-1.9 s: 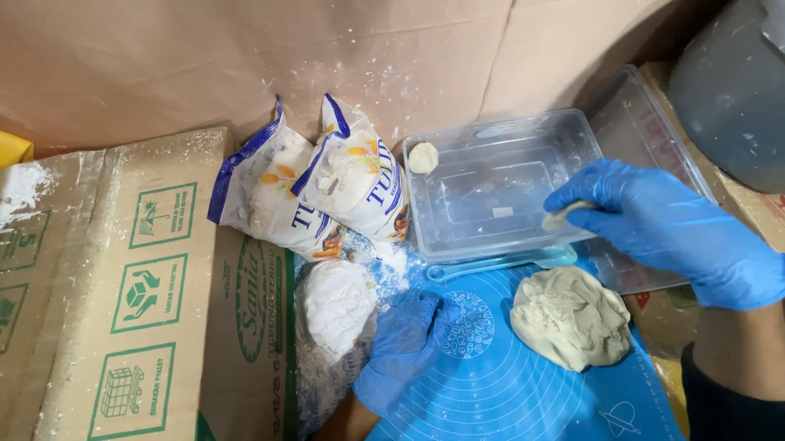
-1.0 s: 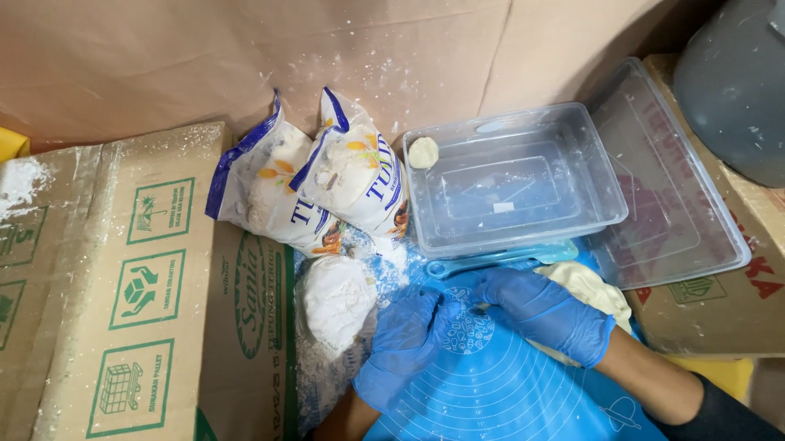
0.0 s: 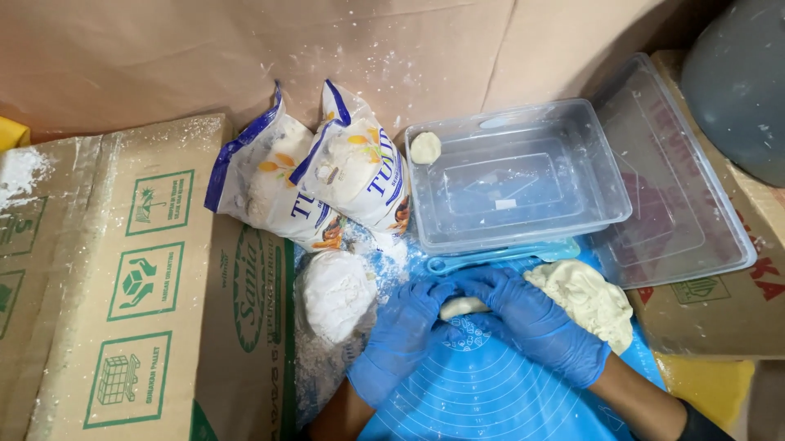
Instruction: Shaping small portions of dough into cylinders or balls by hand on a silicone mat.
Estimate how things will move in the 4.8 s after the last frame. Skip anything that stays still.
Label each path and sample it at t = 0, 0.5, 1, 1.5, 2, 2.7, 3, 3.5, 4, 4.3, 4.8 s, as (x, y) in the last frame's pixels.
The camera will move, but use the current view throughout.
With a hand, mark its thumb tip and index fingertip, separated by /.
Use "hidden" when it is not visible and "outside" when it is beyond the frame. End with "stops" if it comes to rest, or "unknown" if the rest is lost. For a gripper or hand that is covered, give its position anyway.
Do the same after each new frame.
left hand: (452, 326)/(449, 288) (438, 314)/(446, 294) (455, 322)/(452, 289) (452, 321)/(450, 291) (456, 331)/(452, 286) (437, 309)/(440, 291) (452, 316)/(453, 287) (451, 327)/(450, 287) (454, 329)/(455, 299) (437, 318)/(445, 294) (429, 289)/(443, 290)
right hand: (475, 321)/(456, 285) (484, 322)/(466, 292) (488, 319)/(470, 293) (492, 319)/(475, 287) (489, 321)/(475, 293) (502, 302)/(487, 287) (490, 314)/(475, 286) (486, 323)/(470, 284) (485, 322)/(473, 293) (494, 313)/(488, 301) (487, 319)/(473, 286)

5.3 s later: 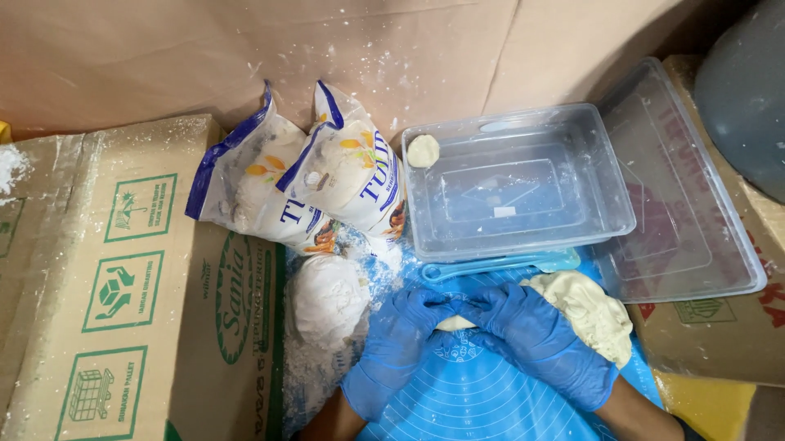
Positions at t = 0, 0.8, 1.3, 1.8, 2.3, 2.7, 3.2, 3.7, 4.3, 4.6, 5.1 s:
small dough cylinder: (456, 323) (463, 315) (600, 173) (581, 188) (586, 198) (590, 206) (595, 215) (597, 217) (598, 206) stops
left hand: (450, 333)/(459, 304) (441, 310)/(425, 274) (462, 340)/(445, 318) stops
right hand: (473, 337)/(452, 301) (470, 331)/(454, 302) (587, 192)/(590, 133) (583, 188)/(571, 173) (581, 194)/(576, 189) (586, 200)/(583, 197) (591, 192)/(593, 180) (589, 181)/(593, 171) (598, 177)/(590, 157) (598, 174)/(581, 153) (605, 189)/(598, 178)

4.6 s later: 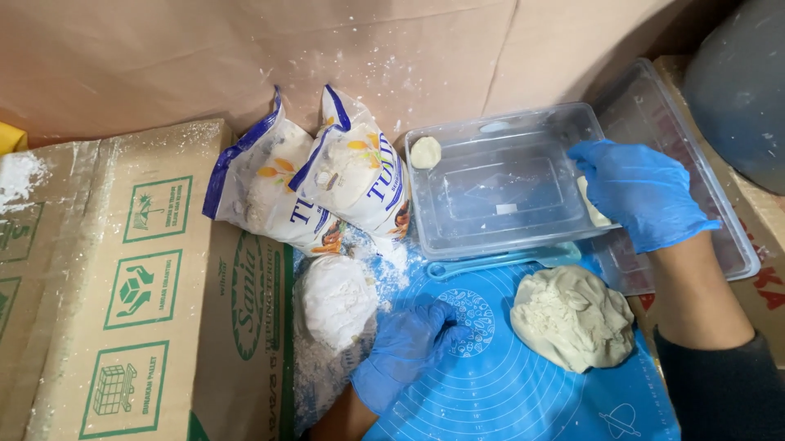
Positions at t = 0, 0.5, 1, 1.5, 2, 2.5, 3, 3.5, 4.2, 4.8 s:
small dough cylinder: (592, 202) (596, 201) (593, 214) (593, 218) (593, 222) (596, 208) (596, 217) (592, 204) (586, 184) (592, 198)
left hand: (467, 333)/(449, 316) (467, 333)/(450, 315) (467, 333)/(450, 316) (465, 332)/(448, 315) (452, 278)/(454, 245) (433, 266)/(447, 236) (433, 266)/(456, 235) stops
right hand: (595, 172)/(578, 153) (603, 186)/(595, 176) (591, 186)/(585, 177) (582, 182)/(583, 185) (582, 185)/(579, 186) (581, 169)/(577, 167) (578, 164)/(575, 166) (585, 198)/(574, 191) (592, 204)/(595, 213) (587, 201)/(579, 199)

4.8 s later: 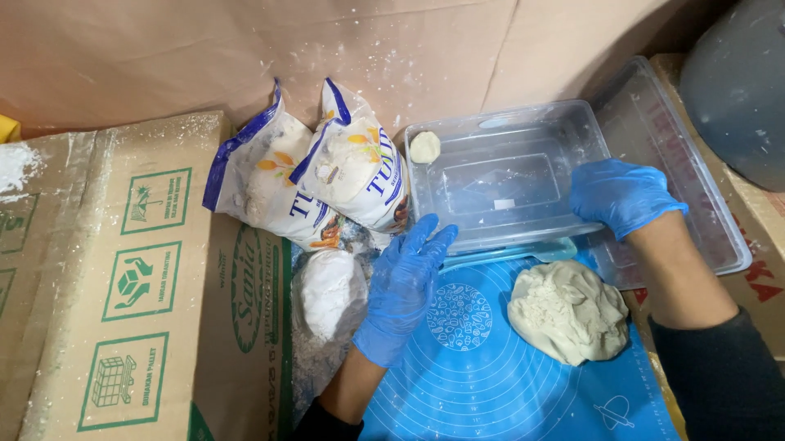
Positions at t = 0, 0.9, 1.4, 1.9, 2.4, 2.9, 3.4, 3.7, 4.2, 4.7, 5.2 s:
small dough cylinder: (586, 194) (595, 216) (589, 199) (583, 182) (587, 196) (588, 198) (590, 199) (585, 191) (577, 178) (591, 198) (591, 198)
left hand: (431, 261)/(452, 230) (433, 260)/(453, 230) (431, 261)/(453, 231) (431, 260)/(451, 230) (433, 261)/(453, 230) (431, 262)/(452, 230) (432, 260)/(451, 229) (433, 259)/(452, 230) (434, 258)/(452, 230) (461, 305)/(452, 293) (464, 321)/(445, 311)
right hand: (582, 197)/(574, 194) (572, 176)/(572, 176) (579, 189)/(582, 194) (591, 200)/(591, 207) (580, 179)/(606, 206) (588, 174)/(593, 179) (585, 159)/(584, 160) (568, 172)/(564, 182) (576, 186)/(577, 191) (574, 297)/(569, 255) (554, 301)/(559, 257)

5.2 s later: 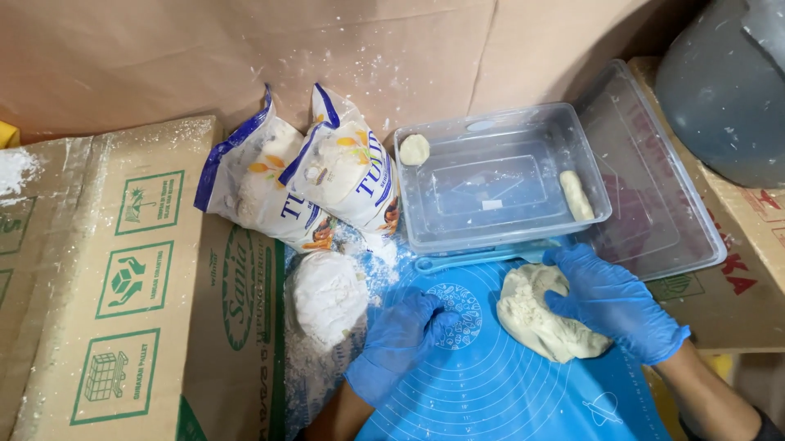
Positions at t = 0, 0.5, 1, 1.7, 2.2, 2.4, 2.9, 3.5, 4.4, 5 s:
left hand: (455, 319)/(437, 309) (453, 317)/(440, 307) (435, 300)/(417, 270) (426, 284)/(430, 264) (420, 278)/(430, 259) (424, 274)/(425, 259) (434, 280)/(432, 256) (437, 282)/(444, 262) (437, 277)/(435, 257) (438, 278)/(424, 254)
right hand: (543, 298)/(547, 255) (569, 295)/(554, 253) (560, 299)/(538, 265) (581, 319)/(556, 276) (546, 295)/(548, 264) (546, 291)/(547, 262) (562, 304)/(546, 265) (557, 297)/(532, 277) (555, 287)/(548, 291) (551, 301)/(551, 275)

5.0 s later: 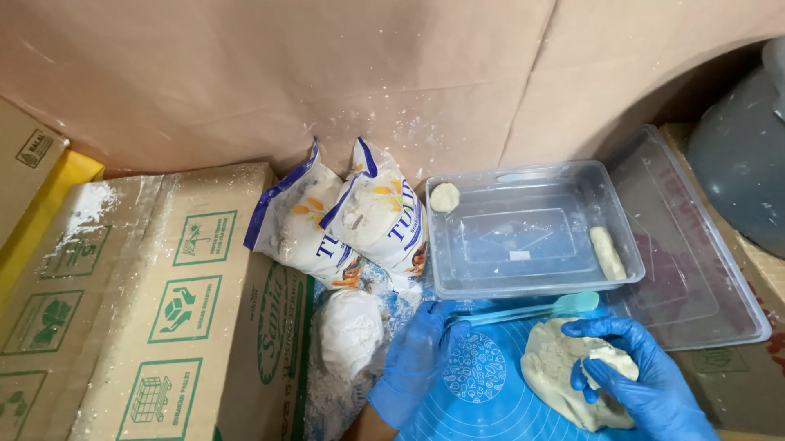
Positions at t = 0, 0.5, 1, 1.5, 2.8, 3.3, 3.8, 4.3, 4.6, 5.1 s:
small rough lump of dough: (611, 364) (595, 350) (623, 308) hidden (612, 324) (608, 328) (604, 332) (485, 293) (439, 295) hidden
left hand: (464, 326)/(451, 300) (463, 310)/(466, 288) (356, 276)/(372, 263) (324, 255)/(352, 241) (312, 257)/(342, 237) (300, 252)/(329, 233) (308, 250)/(337, 232) (423, 255)/(426, 216) (410, 271)/(411, 220) (457, 304)/(443, 239)
right hand: (582, 360)/(582, 332) (593, 268)/(603, 323) (585, 301)/(579, 291) (559, 353)/(548, 333) (594, 329)/(588, 324) (573, 345)/(559, 327) (583, 336)/(584, 326) (492, 302)/(472, 260) (438, 308)/(411, 237) (482, 270)/(474, 195)

